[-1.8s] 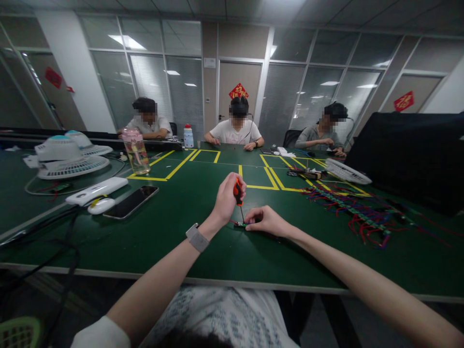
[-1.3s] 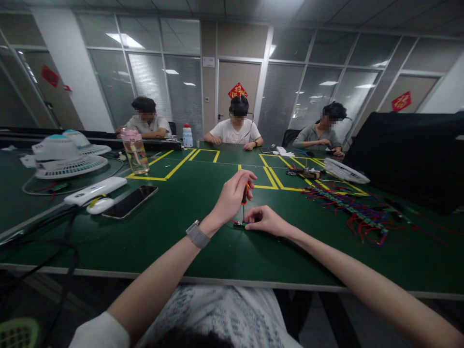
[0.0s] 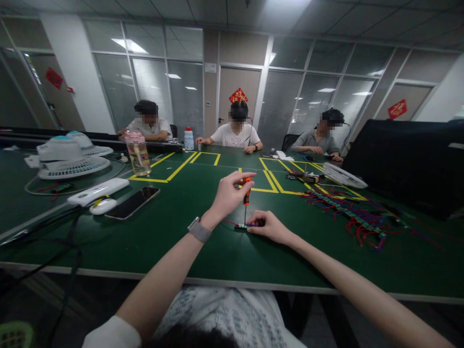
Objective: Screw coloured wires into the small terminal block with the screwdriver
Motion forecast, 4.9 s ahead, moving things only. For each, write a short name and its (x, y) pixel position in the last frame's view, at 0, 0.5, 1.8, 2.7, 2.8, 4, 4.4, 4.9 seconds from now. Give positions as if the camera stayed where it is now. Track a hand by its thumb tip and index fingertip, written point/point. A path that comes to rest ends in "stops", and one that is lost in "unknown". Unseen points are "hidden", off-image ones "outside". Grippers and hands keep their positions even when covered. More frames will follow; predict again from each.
orange and black screwdriver: (246, 200) (242, 200) (248, 202) (246, 200) (247, 200) (245, 200) (243, 196) (237, 188)
small terminal block with coloured wires: (243, 227) (243, 227) (243, 226) (243, 227) (243, 227) (243, 228) (240, 221) (233, 211)
left hand: (255, 183)/(258, 177) (252, 184)/(254, 175) (257, 189)/(260, 176) (254, 185)/(257, 176) (250, 182)/(257, 176) (245, 180)/(253, 173) (246, 179)/(252, 171) (243, 174)/(248, 167)
right hand: (247, 231)/(246, 227) (247, 230)/(246, 227) (248, 230)/(245, 227) (247, 230)/(244, 226) (247, 230)/(244, 226) (248, 230)/(245, 226) (246, 222)/(244, 220) (237, 212)/(235, 211)

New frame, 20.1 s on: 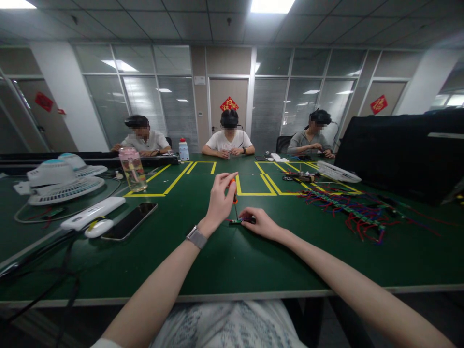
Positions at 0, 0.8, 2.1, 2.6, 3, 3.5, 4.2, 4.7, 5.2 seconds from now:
left hand: (236, 183)/(239, 175) (236, 184)/(239, 175) (227, 179)/(231, 172) (231, 181)/(234, 172) (229, 180)/(232, 171) (234, 181)/(236, 173) stops

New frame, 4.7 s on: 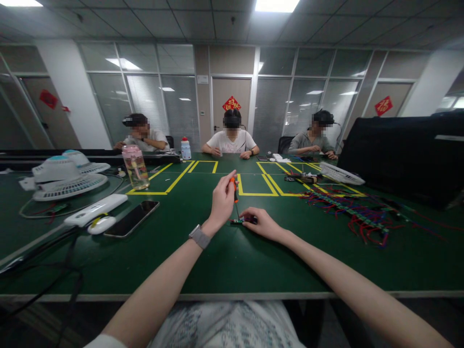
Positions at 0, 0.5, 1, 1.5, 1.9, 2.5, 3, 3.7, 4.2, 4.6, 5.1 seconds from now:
left hand: (234, 182)/(238, 172) (238, 183)/(239, 174) (234, 181)/(237, 174) (253, 186)/(260, 179) (233, 180)/(233, 176) (234, 180)/(236, 172) (233, 179)/(238, 171) (236, 180)/(238, 172) stops

